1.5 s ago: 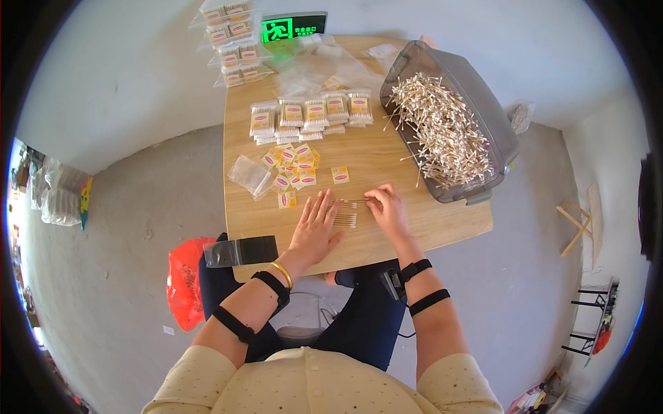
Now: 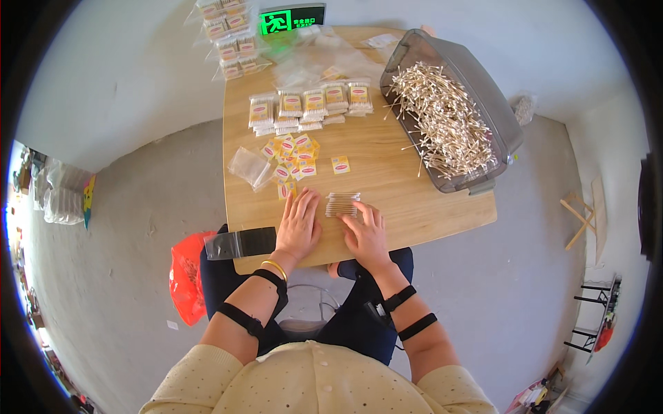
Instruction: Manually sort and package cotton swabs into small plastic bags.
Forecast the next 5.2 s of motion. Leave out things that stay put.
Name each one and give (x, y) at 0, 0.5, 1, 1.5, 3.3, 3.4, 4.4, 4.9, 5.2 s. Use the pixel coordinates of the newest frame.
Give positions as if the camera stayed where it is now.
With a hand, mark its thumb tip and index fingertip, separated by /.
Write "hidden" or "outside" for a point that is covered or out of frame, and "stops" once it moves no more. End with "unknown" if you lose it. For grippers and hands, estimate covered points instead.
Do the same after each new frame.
first bunch of cotton swabs: (343, 205) (342, 205) (341, 207) (341, 207) (343, 213) (342, 213) (331, 213) stops
right hand: (349, 231)/(343, 216) (346, 225)/(343, 213) (346, 217)/(344, 208) (349, 211)/(345, 204) (356, 206)/(352, 196) (358, 206)/(356, 194) (327, 230)/(342, 196) stops

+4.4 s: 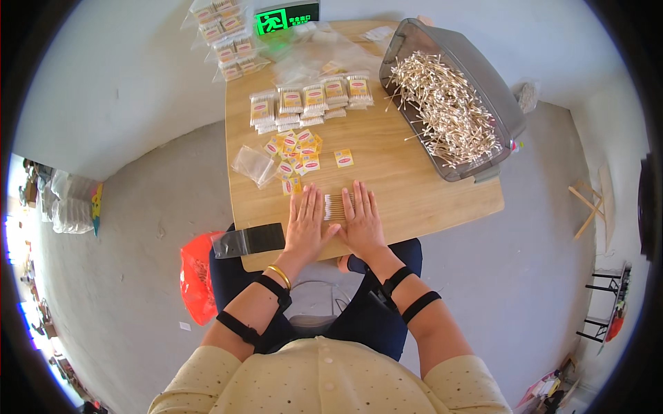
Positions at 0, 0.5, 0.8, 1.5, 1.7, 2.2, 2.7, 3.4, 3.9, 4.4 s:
first bunch of cotton swabs: (337, 207) (338, 210) (336, 207) (336, 208) (336, 209) (339, 210) (336, 209) (261, 236) (252, 238) (249, 239)
yellow paper label: hidden hidden hidden (309, 156) (320, 171) (330, 198) (337, 207) (261, 233) (256, 235) (251, 237)
left hand: (340, 226)/(318, 191) (345, 229)/(328, 193) (329, 223)/(309, 189) (308, 169)/(303, 155) (315, 170)/(310, 164) (331, 196)/(317, 193) (260, 212)/(249, 215) (251, 238)/(246, 238) (249, 236)/(240, 232) (243, 235)/(240, 231)
right hand: (333, 224)/(347, 189) (331, 223)/(345, 189) (328, 223)/(344, 187) (328, 223)/(345, 188) (327, 224)/(345, 188) (327, 222)/(343, 189) (324, 221)/(339, 187) (269, 244)/(269, 216) (253, 252)/(255, 219) (255, 253)/(265, 215)

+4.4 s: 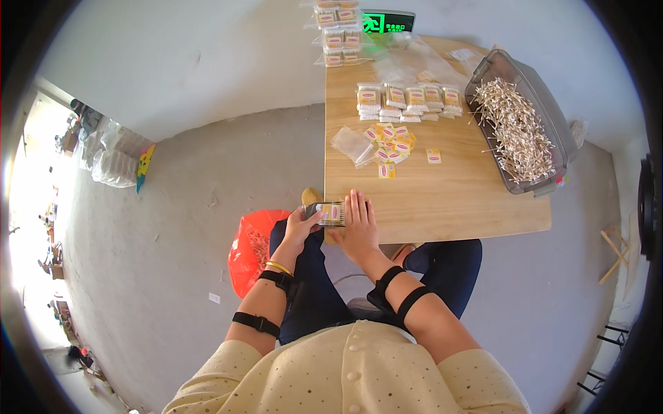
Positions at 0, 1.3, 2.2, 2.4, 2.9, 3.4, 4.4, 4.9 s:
yellow paper label: (335, 212) (323, 215) (324, 215) (333, 212) (321, 213) stops
second bunch of cotton swabs: hidden hidden hidden hidden hidden (509, 159) (426, 186) (424, 183)
left hand: (320, 211)/(316, 208) (308, 196)/(320, 207) (310, 195)/(319, 214) (311, 195)/(319, 212) (370, 208)/(367, 189) (399, 226)/(401, 203) (419, 206)/(417, 168) (411, 194)/(420, 161)

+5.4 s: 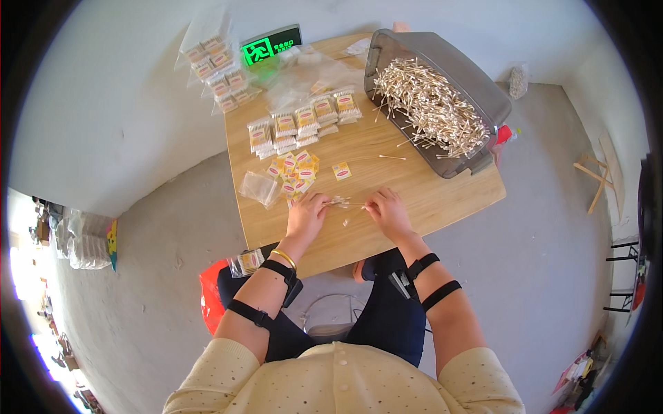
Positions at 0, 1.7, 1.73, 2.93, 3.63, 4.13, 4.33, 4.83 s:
second bunch of cotton swabs: (339, 203) (328, 199) (328, 198) (335, 194) (338, 205) (349, 219) stops
left hand: (327, 209)/(326, 203) (349, 257)/(342, 225) stops
right hand: (367, 207)/(369, 203) (343, 201)/(341, 198) (342, 200)/(341, 197) (349, 215)/(349, 209) (348, 206)/(349, 205) (353, 197)/(352, 192) (349, 195)/(350, 191) (353, 205)/(358, 204)

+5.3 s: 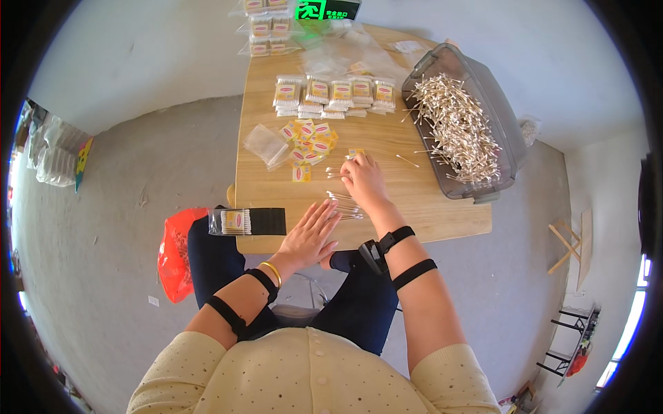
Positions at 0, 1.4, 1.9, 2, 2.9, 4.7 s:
single cotton swab: hidden (340, 166) (340, 166) (340, 166) (376, 176) (385, 179)
left hand: (336, 243)/(339, 213) (341, 224)/(341, 194) (342, 222)/(340, 190) (341, 222)/(340, 190) (338, 227)/(340, 195) unknown
right hand: (345, 177)/(345, 176) (358, 175)/(361, 171) (346, 187)/(344, 179) (347, 180)/(346, 171) (372, 195)/(370, 184) (351, 227)/(368, 199)

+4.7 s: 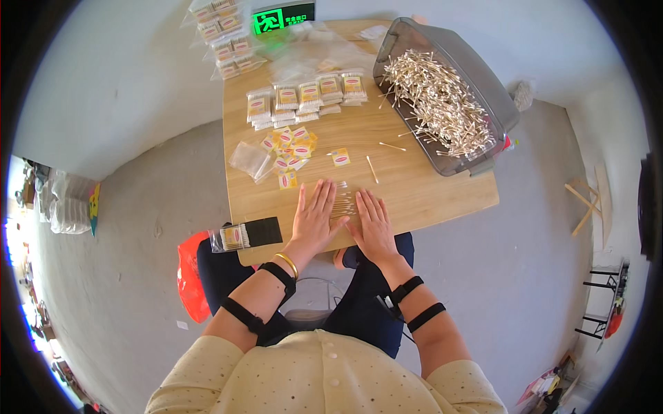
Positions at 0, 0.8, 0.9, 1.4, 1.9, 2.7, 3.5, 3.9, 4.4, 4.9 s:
second bunch of cotton swabs: (343, 202) (341, 203) (338, 203) (330, 206) (333, 205) stops
right hand: (349, 224)/(360, 192) (346, 223)/(360, 192) (346, 224)/(360, 192) (332, 223)/(342, 187) (330, 223)/(340, 188) (339, 236)/(337, 219) (337, 225)/(335, 210) (338, 220)/(335, 207) (339, 215)/(336, 204) (339, 209)/(336, 199)

